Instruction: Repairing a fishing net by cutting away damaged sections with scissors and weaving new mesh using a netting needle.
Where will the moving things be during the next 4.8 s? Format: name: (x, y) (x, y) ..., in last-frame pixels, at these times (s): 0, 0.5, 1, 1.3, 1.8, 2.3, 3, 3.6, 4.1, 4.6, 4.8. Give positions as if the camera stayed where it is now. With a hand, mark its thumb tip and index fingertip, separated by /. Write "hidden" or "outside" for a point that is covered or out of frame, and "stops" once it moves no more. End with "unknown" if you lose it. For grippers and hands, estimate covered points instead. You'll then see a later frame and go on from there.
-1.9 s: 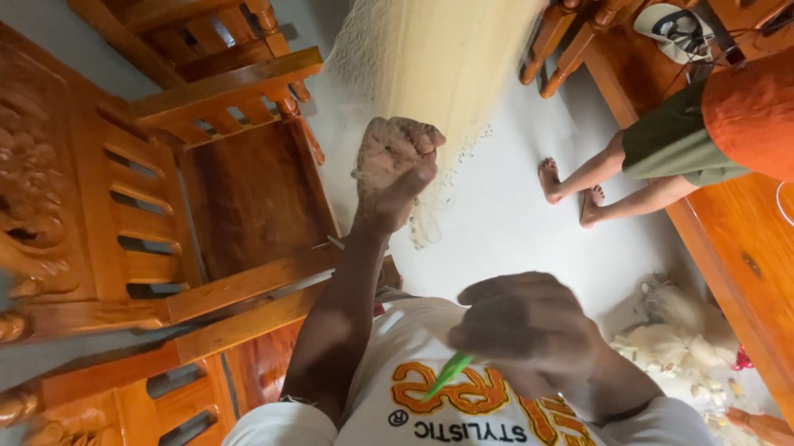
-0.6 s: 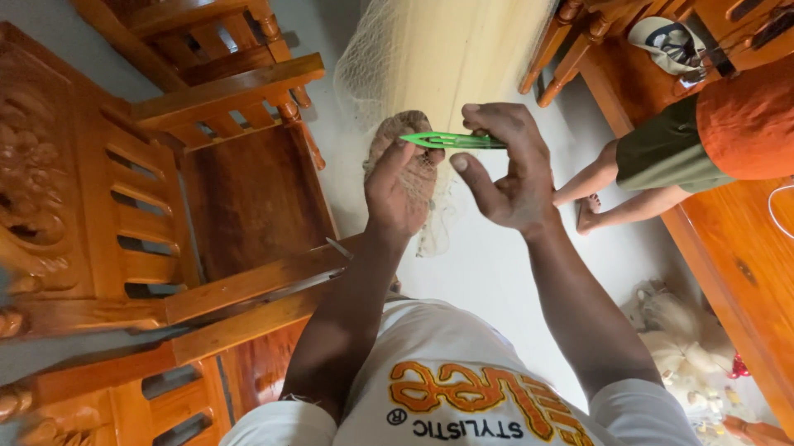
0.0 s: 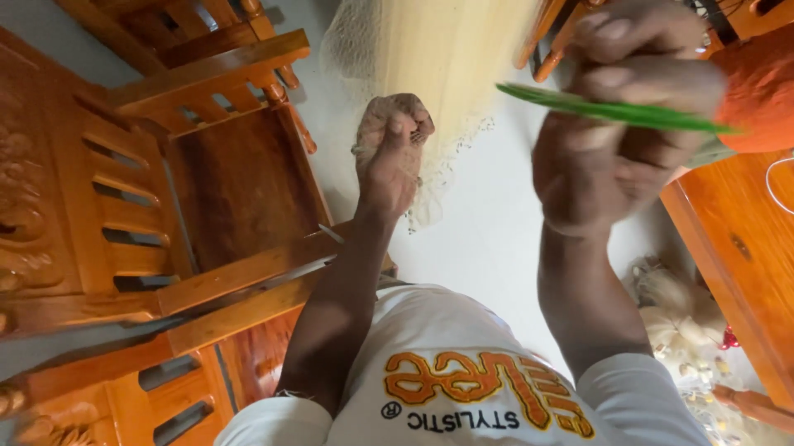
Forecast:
green plastic netting needle: (618, 111) (541, 242) (492, 257) (520, 267) (532, 278) (490, 177) (493, 78) (479, 126) (465, 103) (599, 213) (505, 282)
cream mesh fishing net: (428, 74) (420, 80) (413, 80) (412, 81) (406, 81) (405, 82) (403, 83) (428, 75) (424, 77) (403, 73) (397, 72)
left hand: (403, 122)/(405, 125) (386, 126)/(391, 126) (367, 123)/(373, 130) (365, 121)/(371, 130) (375, 118)/(373, 126) (354, 116)/(373, 124) (359, 120)/(382, 131) (400, 118)/(417, 147) (394, 119)/(409, 139) (379, 135)/(370, 133) (415, 145)/(381, 130)
right hand: (590, 108)/(596, 92) (530, 247)/(525, 232) (494, 259)/(488, 244) (513, 269)/(507, 254) (515, 282)/(523, 264) (500, 187)/(499, 169) (486, 114)/(464, 102) (426, 181)/(427, 167) (424, 170)/(413, 160) (615, 247)/(644, 245) (497, 286)/(485, 274)

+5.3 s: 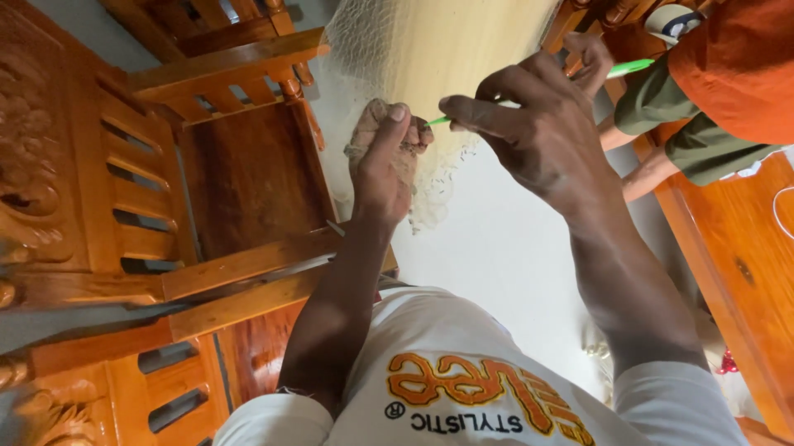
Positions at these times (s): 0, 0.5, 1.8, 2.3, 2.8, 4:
green plastic netting needle: (540, 93) (464, 123) (499, 80) (463, 203) (515, 140) (567, 265)
cream mesh fishing net: (428, 74) (432, 70) (425, 93) (433, 88) (437, 86) (446, 82)
left hand: (404, 112)/(396, 135) (418, 125)/(407, 129) (429, 146)/(404, 144) (440, 154)/(407, 135) (431, 153)/(408, 136) (441, 150)/(412, 140)
right hand: (452, 116)/(443, 111) (447, 133)/(442, 96) (462, 82)/(444, 93) (447, 223)/(436, 183) (463, 127)/(467, 122) (642, 318)/(604, 300)

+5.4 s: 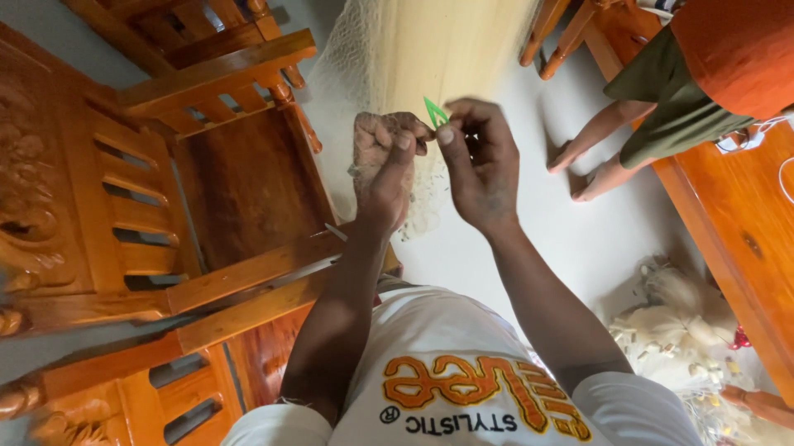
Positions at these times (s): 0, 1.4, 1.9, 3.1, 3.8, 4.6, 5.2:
green plastic netting needle: (442, 121) (480, 230) (422, 143) (480, 283) (418, 248) (439, 254) (463, 102)
cream mesh fishing net: (424, 77) (411, 67) (415, 70) (410, 73) (397, 77) (397, 70) (397, 60)
left hand: (410, 137)/(391, 140) (386, 139)/(364, 127) (384, 140)/(362, 131) (388, 145)/(373, 132) (389, 150)/(367, 140) (380, 129)/(363, 131) (367, 118)/(357, 128)
right hand: (446, 125)/(448, 113) (443, 238)/(436, 224) (425, 144)/(418, 129) (444, 287)/(447, 286) (422, 249)/(406, 240) (423, 280)/(410, 277) (414, 117)/(407, 106)

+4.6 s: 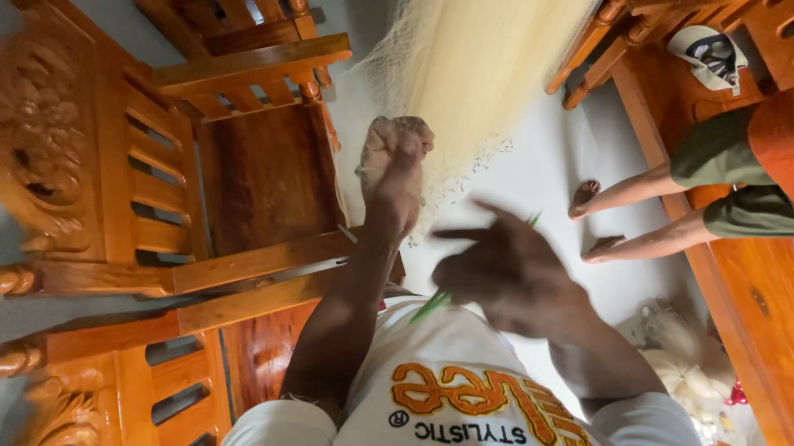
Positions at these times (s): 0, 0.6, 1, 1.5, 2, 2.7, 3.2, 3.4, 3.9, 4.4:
green plastic netting needle: (474, 269) (513, 124) (441, 135) (645, 199) (510, 222) (563, 93) (502, 141) (475, 212) (507, 277) (541, 136)
cream mesh fishing net: (447, 84) (448, 75) (455, 75) (453, 86) (460, 88) (447, 92) (466, 82) (472, 81) (455, 78) (446, 86)
left hand: (422, 139)/(404, 139) (410, 127)/(399, 135) (426, 135)/(425, 132) (431, 142)/(416, 143) (441, 144)/(434, 130) (424, 140)/(423, 146) (464, 150)/(442, 145) (458, 153)/(461, 132) (395, 138)/(403, 139) (410, 127)/(409, 134)
right hand: (457, 292)/(440, 287) (461, 132)/(457, 120) (444, 144)/(441, 108) (668, 206)/(646, 181) (511, 239)/(512, 227) (493, 121)/(490, 127) (455, 163)/(451, 161) (446, 245)/(461, 237) (484, 283)/(483, 264) (486, 161)/(456, 168)

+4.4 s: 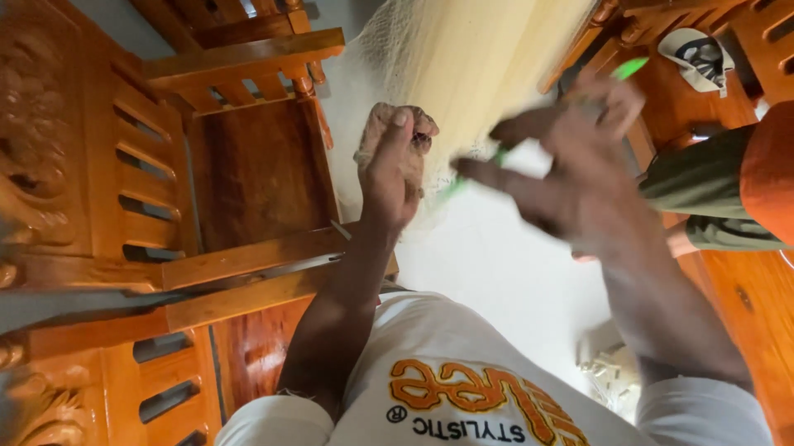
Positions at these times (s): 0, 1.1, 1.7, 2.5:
green plastic netting needle: (540, 130) (462, 139) (591, 119) (459, 271)
cream mesh fishing net: (444, 79) (436, 93) (451, 109) (449, 109)
left hand: (408, 120)/(407, 128) (431, 147)/(421, 142) (440, 146)/(449, 144) (453, 161)/(450, 160)
right hand: (484, 155)/(455, 161) (456, 146)/(447, 113) (624, 117)/(643, 81) (465, 276)/(454, 263)

